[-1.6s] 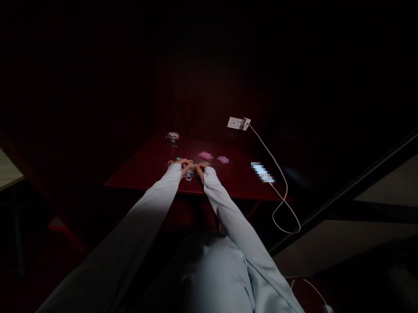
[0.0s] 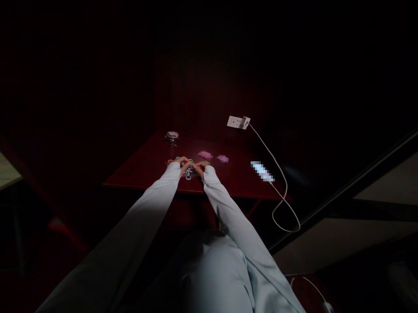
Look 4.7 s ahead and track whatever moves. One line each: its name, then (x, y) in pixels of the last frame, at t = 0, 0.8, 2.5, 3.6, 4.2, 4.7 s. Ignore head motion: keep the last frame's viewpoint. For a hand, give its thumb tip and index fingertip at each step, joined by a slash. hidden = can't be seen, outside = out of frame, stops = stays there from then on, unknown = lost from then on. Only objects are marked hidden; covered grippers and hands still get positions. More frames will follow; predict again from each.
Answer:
small purple hair tie: (193, 164) (194, 164) (211, 161) (216, 160) hidden hidden
right hand: (191, 164)/(192, 169) (191, 163)/(193, 167) (210, 159)/(210, 163) (210, 163)/(211, 164) (214, 160)/(213, 161) (195, 159)/(194, 163)

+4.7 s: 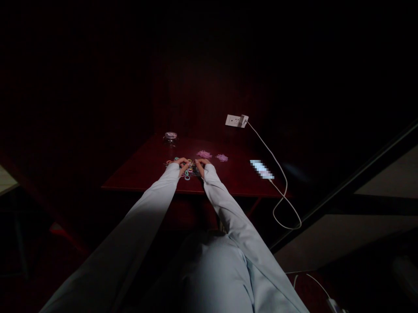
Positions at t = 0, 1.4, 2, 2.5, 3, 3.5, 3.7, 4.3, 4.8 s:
small purple hair tie: hidden (198, 161) (207, 160) (215, 159) hidden hidden hidden hidden hidden
right hand: (194, 159)/(193, 163) (197, 158)/(197, 164) (207, 159)/(207, 162) (204, 161)/(206, 162) (204, 161)/(206, 162) (203, 161)/(207, 162) (203, 159)/(206, 162) (207, 155)/(203, 161) (192, 160)/(192, 164)

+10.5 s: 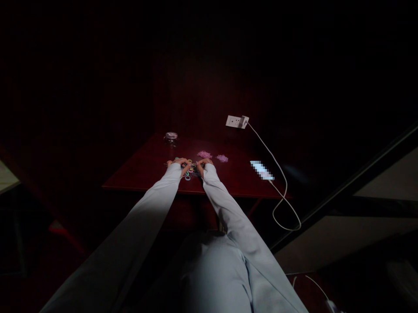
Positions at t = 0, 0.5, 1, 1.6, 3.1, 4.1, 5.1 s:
right hand: (196, 162)/(197, 166) (197, 160)/(198, 165) (198, 160)/(199, 164) (199, 159)/(200, 163) (204, 159)/(204, 163) (207, 158)/(206, 162) (197, 158)/(196, 166)

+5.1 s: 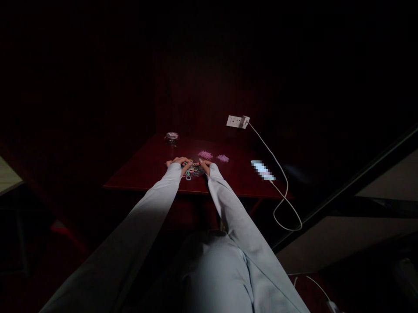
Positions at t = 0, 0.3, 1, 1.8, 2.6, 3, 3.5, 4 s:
small purple hair tie: (197, 162) (195, 162) (197, 162) (214, 157) (219, 159) hidden hidden hidden
left hand: (190, 163)/(191, 165) (191, 164)/(191, 166) (191, 163)/(191, 166) (185, 161)/(187, 162) (182, 161)/(184, 161) (172, 164)/(176, 159) (167, 162)/(172, 160) (159, 145)/(166, 151)
right hand: (197, 158)/(197, 166) (193, 161)/(194, 164) (194, 159)/(194, 165) (215, 156)/(214, 158) (210, 160)/(211, 162) (210, 161)/(211, 159) (205, 163)/(203, 161) (202, 164)/(199, 162)

